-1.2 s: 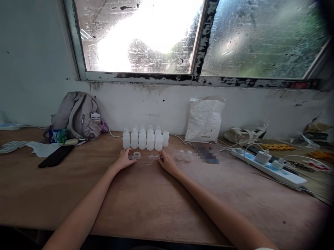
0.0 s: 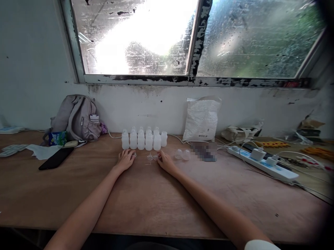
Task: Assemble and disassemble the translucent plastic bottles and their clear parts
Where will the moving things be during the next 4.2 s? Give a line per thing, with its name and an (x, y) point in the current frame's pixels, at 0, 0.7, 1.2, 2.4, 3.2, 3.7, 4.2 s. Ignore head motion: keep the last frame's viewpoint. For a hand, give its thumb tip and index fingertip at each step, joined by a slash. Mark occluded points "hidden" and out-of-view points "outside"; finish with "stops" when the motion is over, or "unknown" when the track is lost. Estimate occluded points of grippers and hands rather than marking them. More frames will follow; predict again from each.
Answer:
translucent plastic baby bottle: (149, 141) (149, 141) (148, 141) (158, 169) (156, 175) stops
clear dome bottle cap: (149, 130) (149, 130) (148, 130) (173, 166) (175, 169) (175, 171) (174, 168)
white screw collar ring: (149, 133) (149, 133) (148, 133) (168, 167) (169, 171) stops
left hand: (134, 155)/(136, 152) (135, 156)/(135, 152) (136, 152)/(134, 142) (158, 177)/(155, 169) (156, 182)/(155, 183) (152, 181)/(155, 186) (157, 182)/(160, 184)
right hand: (159, 159)/(157, 154) (156, 128)/(157, 125) (148, 135)/(151, 131) (170, 157)/(175, 167) (171, 161)/(179, 169) (172, 167)/(175, 174) (171, 163)/(169, 166)

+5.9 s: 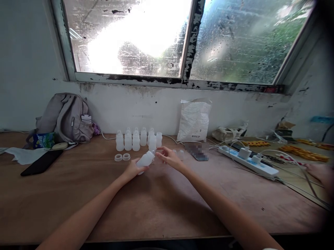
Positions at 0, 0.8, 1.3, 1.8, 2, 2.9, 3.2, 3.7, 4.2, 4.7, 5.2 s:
translucent plastic baby bottle: (145, 160) (151, 181) (137, 162) (140, 167) (141, 166) (143, 161) (138, 153) (140, 144) (144, 144) stops
white screw collar ring: (151, 156) (161, 169) (145, 154) (151, 160) (152, 160) (154, 171) stops
clear silicone nipple: (154, 152) (167, 163) (149, 151) (156, 158) (157, 158) (154, 169) stops
left hand: (148, 168)/(146, 162) (152, 178)/(158, 188) (138, 163)/(139, 168) (142, 169)/(142, 173) (143, 170)/(142, 173) (145, 161)/(146, 161) (141, 154)/(142, 153) (138, 155)/(133, 146) (154, 175)/(154, 166) (154, 175)/(153, 166) (153, 175)/(152, 169)
right hand: (157, 154)/(156, 151) (159, 161)/(162, 168) (161, 155)/(161, 156) (160, 154)/(161, 159) (160, 154)/(160, 158) (152, 155)/(151, 151) (141, 143)/(144, 145) (143, 138)/(144, 138) (145, 139)/(144, 139) (146, 136)/(144, 135) (153, 170)/(154, 168)

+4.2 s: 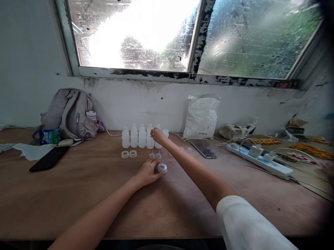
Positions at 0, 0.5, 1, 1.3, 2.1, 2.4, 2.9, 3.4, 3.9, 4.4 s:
white screw collar ring: (162, 168) (162, 167) (161, 167) (160, 168) (159, 167) (157, 165) (143, 155) (140, 153) stops
clear silicone nipple: (162, 167) (163, 166) (162, 166) (161, 167) (161, 166) (159, 166) (162, 161) (164, 160) (165, 156) (164, 154)
left hand: (164, 173)/(163, 164) (163, 172)/(161, 163) (162, 172)/(161, 166) (165, 173)/(162, 164) (164, 171)/(162, 163) (161, 171)/(160, 162) (146, 158)/(144, 151) (142, 155)/(139, 148) (140, 156)/(139, 152) (153, 163)/(154, 155)
right hand: (152, 135)/(151, 136) (153, 133)/(151, 132) (162, 167)/(162, 165) (163, 168)/(162, 166) (165, 167)/(161, 164) (164, 167)/(160, 165) (165, 165)/(160, 161) (165, 166)/(160, 158) (166, 161)/(164, 154) (165, 155)/(164, 149)

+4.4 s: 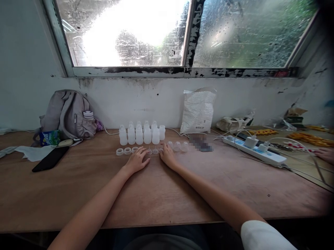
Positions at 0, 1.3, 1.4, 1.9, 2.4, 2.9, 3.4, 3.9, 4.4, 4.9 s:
translucent plastic baby bottle: (139, 135) (139, 135) (139, 135) (139, 135) (139, 135) (139, 135) (142, 134) (168, 156) (162, 148) (167, 158)
clear dome bottle cap: (139, 124) (139, 124) (139, 124) (139, 124) (139, 124) (145, 126) (153, 128) (163, 132) (157, 137) (160, 139)
white screw collar ring: (139, 128) (139, 128) (139, 128) (139, 128) (139, 128) (140, 127) (141, 127) (164, 140) (163, 143) (162, 146)
left hand: (149, 159)/(150, 151) (153, 159)/(150, 151) (153, 159)/(150, 151) (155, 159)/(153, 155) (152, 159)/(151, 156) (140, 126)/(141, 121) (144, 125)/(140, 123) (177, 132)/(175, 125) (167, 135)/(163, 132) (168, 137)/(164, 136)
right hand: (161, 150)/(161, 144) (160, 151)/(159, 147) (160, 151)/(159, 147) (157, 155)/(153, 155) (156, 155)/(153, 155) (157, 155)/(153, 155) (159, 148)/(156, 149) (170, 161)/(165, 159) (162, 159)/(163, 155) (165, 162)/(163, 160)

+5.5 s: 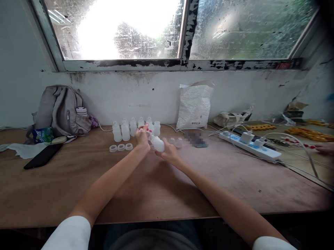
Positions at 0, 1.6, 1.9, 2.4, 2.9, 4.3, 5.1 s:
translucent plastic baby bottle: (158, 144) (169, 137) (163, 141) (165, 147) (165, 151) (141, 152) (141, 151)
white screw collar ring: (151, 138) (172, 126) (164, 129) (174, 140) (173, 143) (153, 150) (152, 149)
clear silicone nipple: hidden (174, 120) (164, 124) (177, 138) (177, 141) (157, 150) (156, 149)
left hand: (149, 123)/(144, 127) (167, 151)/(164, 139) (168, 152)/(164, 143) (164, 155)/(162, 144) (168, 160)/(165, 155) (137, 155)/(139, 147) (136, 155)/(138, 147)
right hand: (157, 152)/(160, 146) (170, 132)/(166, 132) (162, 138)/(162, 137) (166, 135)/(171, 139) (168, 137)/(173, 145) (156, 144)/(157, 152) (156, 145)/(159, 152)

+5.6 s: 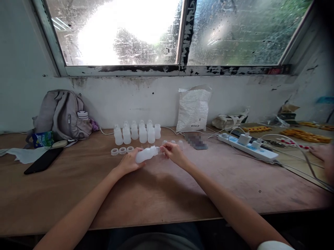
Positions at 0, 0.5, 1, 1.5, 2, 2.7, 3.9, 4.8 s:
translucent plastic baby bottle: (145, 155) (138, 146) (139, 146) (134, 134) stops
white screw collar ring: (155, 151) (157, 159) (158, 162) (158, 162) (158, 162) (158, 162) (146, 163) (145, 162)
clear silicone nipple: (160, 149) (159, 156) (158, 160) (158, 160) (158, 160) (158, 160) (148, 163) (147, 161)
left hand: (144, 164)/(144, 151) (138, 153)/(136, 143) (140, 154)/(136, 142) (127, 150)/(127, 146) (129, 152)/(129, 149) (132, 152)/(133, 150) (149, 169)/(149, 159) (147, 166)/(148, 158)
right hand: (160, 147)/(162, 151) (160, 155)/(160, 156) (148, 144)/(149, 146) (135, 131)/(135, 130) (134, 132)/(134, 131) (145, 146)/(150, 147) (152, 164)/(150, 161) (147, 162)/(149, 160)

